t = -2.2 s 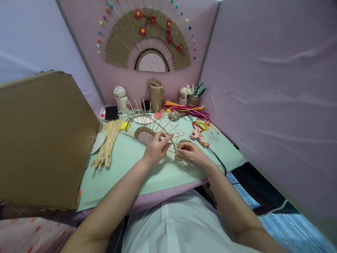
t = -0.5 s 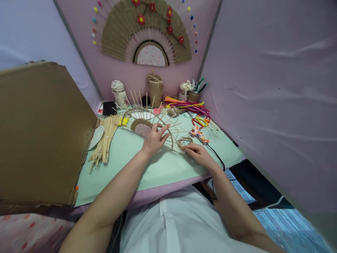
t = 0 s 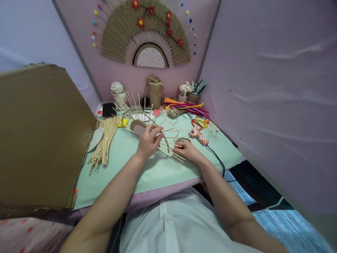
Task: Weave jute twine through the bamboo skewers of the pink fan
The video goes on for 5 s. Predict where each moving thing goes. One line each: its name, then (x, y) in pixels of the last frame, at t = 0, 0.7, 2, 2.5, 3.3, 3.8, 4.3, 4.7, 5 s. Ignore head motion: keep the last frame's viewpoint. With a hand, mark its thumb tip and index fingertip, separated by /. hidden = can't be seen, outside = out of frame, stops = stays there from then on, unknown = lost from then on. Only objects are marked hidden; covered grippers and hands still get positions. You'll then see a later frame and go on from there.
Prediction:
pink fan with bamboo skewers: (146, 128) (145, 128) (150, 124) (151, 120) (134, 113) (131, 111) (129, 111) (135, 114) (139, 113)
coil of jute twine: (182, 142) (180, 140) (172, 140) (179, 138) (179, 142) (180, 140) (183, 141) stops
right hand: (172, 149)/(177, 154) (178, 144)/(171, 138) (170, 128)/(165, 119) (177, 122)/(171, 117) (178, 140)/(175, 137) (180, 145)/(175, 141) (171, 145)/(166, 141) (172, 144)/(169, 143) (176, 141)/(175, 145)

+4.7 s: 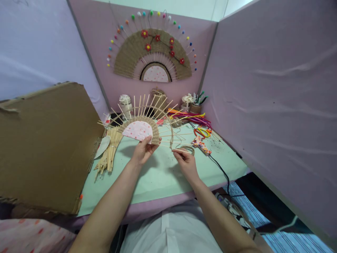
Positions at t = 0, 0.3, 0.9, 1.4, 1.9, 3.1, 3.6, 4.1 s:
pink fan with bamboo skewers: (141, 124) (145, 123) (140, 122) (139, 121) (140, 123) (145, 129) (146, 127) (155, 130)
left hand: (152, 137)/(154, 133) (156, 139)/(158, 136) (155, 138)/(156, 137) (152, 138)/(153, 136) (150, 138)/(152, 136) (154, 139)/(156, 135) (155, 139)/(157, 136) (161, 143)/(163, 140)
right hand: (175, 153)/(172, 152) (179, 150)/(178, 153) (180, 154)/(178, 154) (177, 155)/(176, 155) (184, 154)/(183, 155) (179, 145)/(178, 146) (182, 147)/(184, 143) (183, 150)/(182, 155)

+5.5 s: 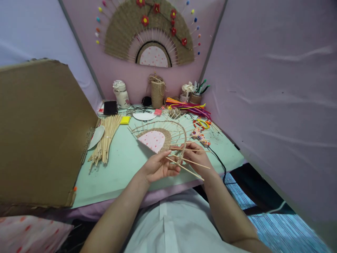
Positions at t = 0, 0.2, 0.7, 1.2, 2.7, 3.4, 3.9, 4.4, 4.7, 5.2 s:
coil of jute twine: (184, 148) (183, 149) (187, 152) (193, 153) (190, 149) (200, 151) (205, 155) (200, 148) (210, 159) (212, 159)
left hand: (171, 152)/(180, 153) (171, 153)/(180, 153) (172, 154)/(178, 152) (172, 156)/(178, 153) (169, 161)/(174, 152) (171, 166)/(175, 144) (170, 164)/(172, 144) (171, 169)/(178, 148) (169, 172)/(177, 148) (169, 174)/(178, 150)
right hand: (182, 149)/(181, 148) (181, 151)/(180, 150) (190, 152)/(189, 151) (198, 150)/(198, 150) (187, 144)/(187, 147) (195, 146)/(196, 148) (206, 144)/(206, 145) (195, 143)/(196, 145) (190, 142)/(191, 143) (189, 144)/(189, 146)

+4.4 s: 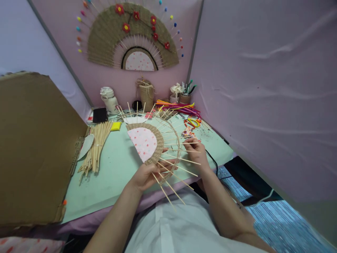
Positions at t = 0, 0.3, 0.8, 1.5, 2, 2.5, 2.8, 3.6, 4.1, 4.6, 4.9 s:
pink fan with bamboo skewers: (153, 139) (151, 141) (152, 141) (137, 155) (131, 156) (138, 154) (144, 148) (146, 141) (135, 132) (111, 94) (127, 128)
coil of jute twine: (190, 148) (200, 157) (200, 156) (199, 159) (183, 154) (200, 159) (193, 159) (169, 137) (177, 166) (160, 140) (160, 139)
left hand: (161, 171)/(168, 149) (160, 174)/(167, 149) (159, 176)/(167, 152) (143, 193)/(151, 167) (139, 194)/(145, 170) (143, 194)/(152, 169) (150, 187)/(159, 162) (135, 139)/(139, 133) (125, 130)/(130, 124) (96, 94)/(103, 88) (116, 127)/(122, 121)
right hand: (184, 142)/(185, 144) (179, 142)/(181, 143) (178, 144)/(179, 146) (173, 151)/(181, 154) (177, 151)/(181, 153) (177, 147)/(178, 150) (169, 139)/(169, 141) (166, 125)/(167, 129) (163, 111)/(166, 114) (128, 51)/(134, 58) (151, 106)/(154, 108)

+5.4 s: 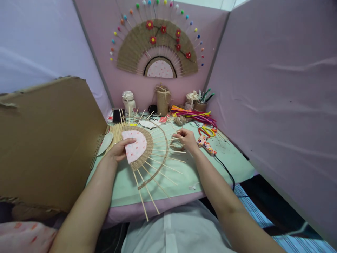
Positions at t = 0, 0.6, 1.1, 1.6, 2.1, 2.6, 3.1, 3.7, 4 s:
pink fan with bamboo skewers: (144, 144) (144, 145) (143, 147) (150, 150) (154, 150) (157, 149) (155, 150) (148, 151) (147, 152)
left hand: (136, 142)/(139, 138) (136, 143)/(138, 140) (136, 145)/(140, 140) (141, 147)/(148, 143) (146, 149)/(149, 144) (151, 146)/(152, 142) (146, 141)/(148, 140) (140, 142)/(143, 142) (140, 143)/(141, 143)
right hand: (172, 135)/(177, 138) (173, 139)/(181, 142) (177, 136)/(184, 139) (176, 137)/(177, 140) (174, 135)/(174, 136) (176, 134)/(176, 135) (174, 134)/(174, 137) (178, 133)/(179, 136) (179, 133)/(180, 137)

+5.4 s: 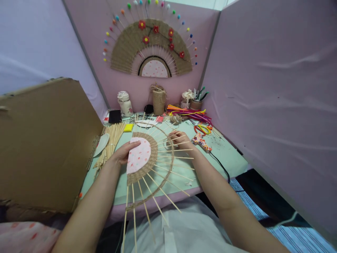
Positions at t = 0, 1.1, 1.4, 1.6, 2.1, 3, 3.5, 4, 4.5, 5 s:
pink fan with bamboo skewers: (149, 153) (144, 154) (144, 154) (144, 154) (144, 154) (157, 159) (157, 159) (154, 156) (147, 154) (147, 154)
floral patterned glue gun: (202, 143) (202, 143) (202, 143) (202, 143) (202, 143) (202, 143) (202, 143) (202, 143) (202, 141) (226, 144)
left hand: (142, 145)/(144, 144) (137, 144)/(142, 144) (137, 145)/(142, 145) (138, 144)/(142, 144) (138, 144)/(142, 143) (149, 149)/(152, 148) (149, 148)/(151, 148) (146, 143)/(149, 144) (141, 141)/(148, 142) (142, 142)/(147, 143)

